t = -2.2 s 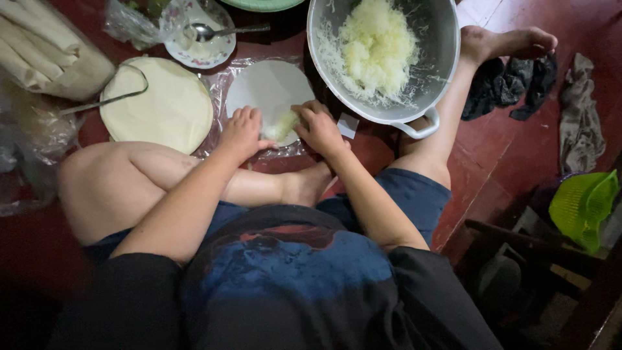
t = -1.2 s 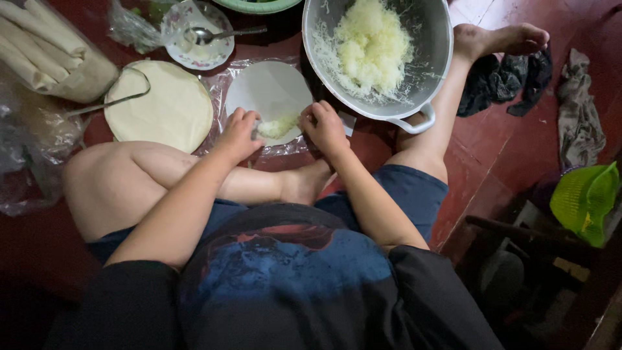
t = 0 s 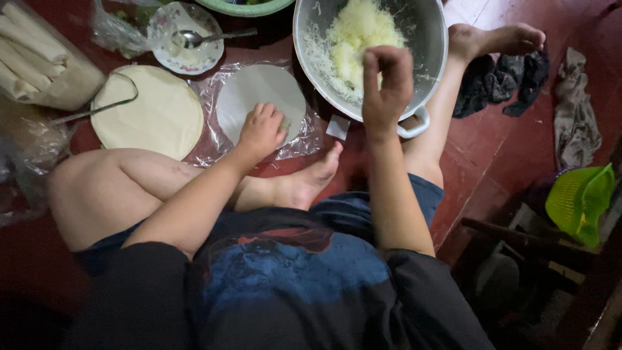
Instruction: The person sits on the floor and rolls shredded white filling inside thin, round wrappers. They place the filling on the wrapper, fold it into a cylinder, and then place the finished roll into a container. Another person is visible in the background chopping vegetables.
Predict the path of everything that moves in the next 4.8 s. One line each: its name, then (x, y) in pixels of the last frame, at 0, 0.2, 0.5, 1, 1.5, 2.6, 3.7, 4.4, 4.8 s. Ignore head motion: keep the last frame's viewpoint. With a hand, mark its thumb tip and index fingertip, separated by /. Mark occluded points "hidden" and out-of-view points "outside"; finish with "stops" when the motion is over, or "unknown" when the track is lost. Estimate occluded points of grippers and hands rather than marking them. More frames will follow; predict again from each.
small portion of shredded white filling: (283, 126) (276, 128) (267, 132) (265, 132) (261, 131) hidden hidden hidden hidden
left hand: (284, 133)/(281, 122) (270, 143)/(272, 115) (260, 143)/(259, 124) (253, 141)/(249, 127) (254, 145)/(248, 120) (255, 127)/(253, 126) (253, 128)/(248, 125) (285, 159)/(267, 124) (290, 155)/(279, 118)
right hand: (362, 63)/(365, 58) (355, 80)/(353, 69) (281, 133)/(275, 118) (281, 129)/(279, 121) (281, 141)/(276, 135) (266, 125)/(267, 120) (267, 128)/(267, 120) (275, 121)/(274, 117) (299, 124)/(300, 117)

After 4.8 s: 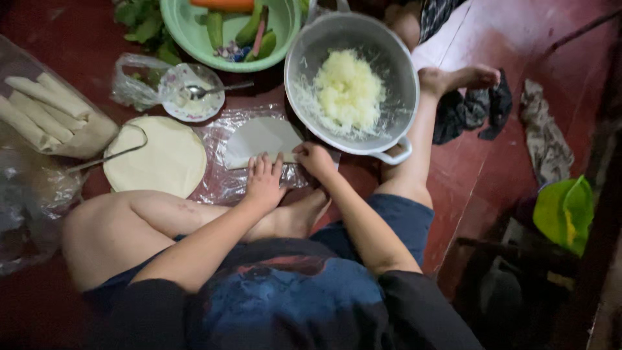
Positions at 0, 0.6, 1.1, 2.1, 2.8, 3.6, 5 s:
left hand: (290, 187)/(278, 153) (296, 185)/(290, 157) (289, 181)/(278, 154) (233, 161)/(236, 164) (235, 157)/(228, 155) (282, 186)/(266, 151) (286, 198)/(266, 165)
right hand: (296, 157)/(297, 150) (297, 156)/(305, 147) (290, 157)/(293, 155) (277, 164)/(278, 157) (275, 164)/(276, 157) (274, 161)/(274, 154) (202, 110)/(187, 105)

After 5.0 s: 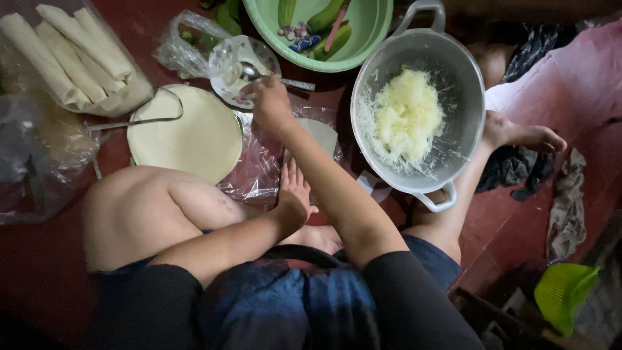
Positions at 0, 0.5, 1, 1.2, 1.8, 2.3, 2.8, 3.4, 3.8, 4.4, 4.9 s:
thin round white wrapper: (317, 141) (306, 146) (305, 143) (305, 143) (321, 138) (323, 139) (308, 143) (308, 143) (304, 142) (317, 136) (304, 142)
left hand: (317, 210)/(305, 171) (317, 211)/(314, 164) (316, 210)/(311, 169) (316, 209)/(311, 170) (319, 209)/(311, 167) (319, 208)/(311, 169) (317, 204)/(317, 160) (319, 205)/(316, 163) stops
right hand: (260, 100)/(246, 91) (320, 151)/(313, 134) (316, 151)/(311, 124) (312, 154)/(303, 130) (263, 109)/(245, 86) (284, 125)/(276, 115) (322, 158)/(315, 130) (320, 159)/(314, 127) (315, 146)/(311, 121) (246, 100)/(233, 81) (315, 145)/(313, 131)

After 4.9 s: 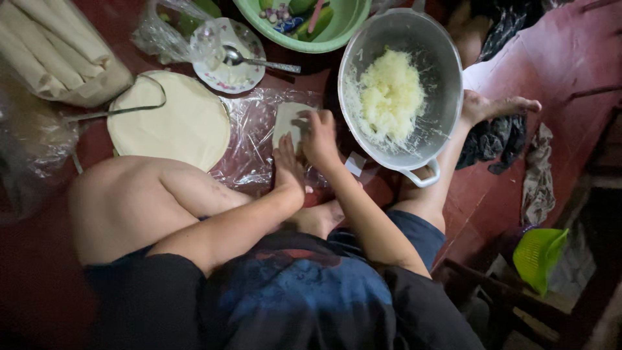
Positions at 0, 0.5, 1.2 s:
right hand: (302, 127)/(299, 112) (320, 143)/(315, 114) (311, 142)/(314, 109)

